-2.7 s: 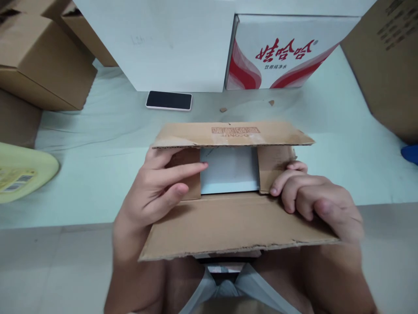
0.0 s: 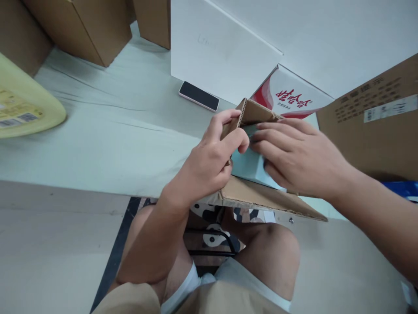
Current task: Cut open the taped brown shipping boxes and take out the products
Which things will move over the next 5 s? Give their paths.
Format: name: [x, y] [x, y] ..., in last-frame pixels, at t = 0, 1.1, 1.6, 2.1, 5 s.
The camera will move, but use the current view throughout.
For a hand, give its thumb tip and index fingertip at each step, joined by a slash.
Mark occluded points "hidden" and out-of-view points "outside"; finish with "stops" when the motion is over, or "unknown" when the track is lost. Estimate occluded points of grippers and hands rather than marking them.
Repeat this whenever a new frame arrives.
brown shipping box with green print: [265, 170] [231, 142] [205, 133] [171, 121] [171, 121]
pale blue product box: [253, 164] hidden [321, 159] [279, 155] [322, 152]
left hand: [229, 156]/[242, 156] [202, 140]/[213, 132] unknown

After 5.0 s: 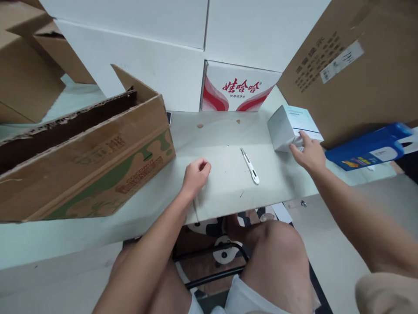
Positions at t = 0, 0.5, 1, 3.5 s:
brown shipping box with green print: [88, 161] [88, 161] [88, 161] [286, 98]
pale blue product box: [294, 127] [284, 111] [276, 97] hidden

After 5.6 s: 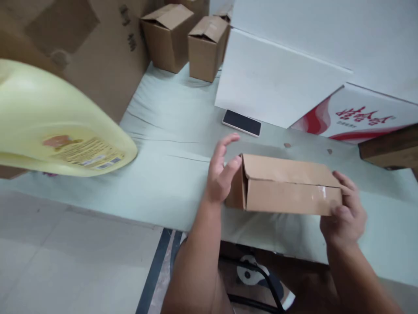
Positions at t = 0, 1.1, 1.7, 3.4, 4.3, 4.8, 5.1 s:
plain brown taped shipping box: [284, 185] [338, 201] [370, 212] [373, 214] outside outside outside
white utility knife: hidden outside outside hidden [333, 184] stops
left hand: [240, 157]/[242, 141] [310, 202]/[294, 165] [333, 213]/[314, 184] [324, 214]/[309, 179] [344, 218]/[314, 212] [359, 233]/[313, 218] [367, 252]/[315, 220]
right hand: [336, 203]/[327, 185] outside outside/[395, 239] unknown

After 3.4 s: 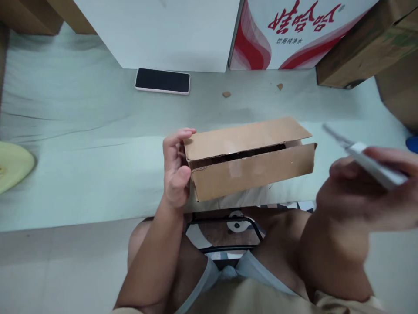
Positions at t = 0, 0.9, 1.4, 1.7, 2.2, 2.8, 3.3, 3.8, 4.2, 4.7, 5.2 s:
plain brown taped shipping box: [248, 160] [239, 174] [247, 174] [259, 167] [263, 169] [266, 172] [268, 174] [269, 175] [274, 180] [274, 181] [272, 177]
pink product box: hidden [229, 175] [229, 175] [229, 175] [229, 175] [229, 175] [234, 175] [232, 176] [236, 186] [235, 186] [232, 186]
left hand: [192, 177]/[189, 138] [185, 180]/[208, 174] [187, 196]/[196, 182] [193, 216]/[197, 185] [196, 231]/[199, 191] [209, 223]/[205, 191] [205, 237]/[206, 191] [202, 218]/[207, 191] [205, 221]/[211, 195] [207, 221]/[213, 194] [201, 222]/[209, 188]

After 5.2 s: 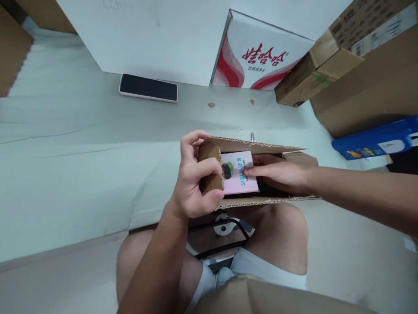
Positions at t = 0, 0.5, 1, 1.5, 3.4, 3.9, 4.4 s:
plain brown taped shipping box: [256, 173] [277, 154] [120, 126] [37, 128] stops
pink product box: [238, 173] [278, 163] [417, 116] [248, 174] [303, 125] [299, 106] hidden
left hand: [223, 199]/[215, 181] [237, 198]/[218, 173] [107, 169]/[36, 166] [165, 218]/[164, 176] [248, 158]/[243, 163] [246, 165]/[230, 171] [240, 173]/[223, 177]
right hand: [240, 175]/[232, 167] [287, 154]/[276, 147] [410, 105]/[386, 109] [262, 165]/[279, 146] [294, 129]/[297, 127] [303, 111]/[300, 116] unknown

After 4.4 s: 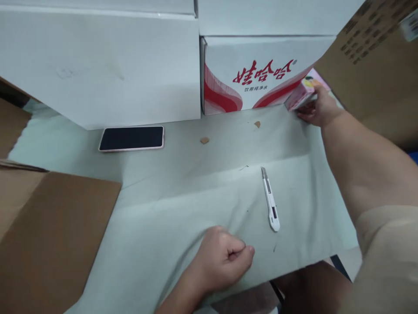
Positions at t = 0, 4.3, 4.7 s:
plain brown taped shipping box: [12, 124] outside [149, 264]
left hand: [250, 250]/[223, 260] [57, 255]/[50, 291] outside

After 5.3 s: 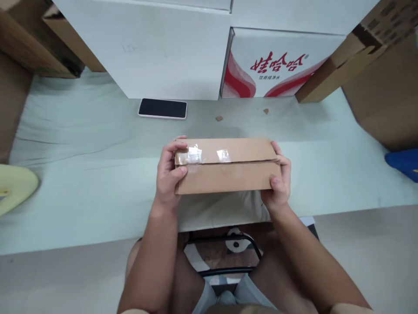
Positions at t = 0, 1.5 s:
plain brown taped shipping box: [227, 166] [252, 184]
left hand: [189, 170]/[184, 148] [216, 197]/[210, 175]
right hand: [269, 178]/[266, 160] [269, 234]/[256, 214]

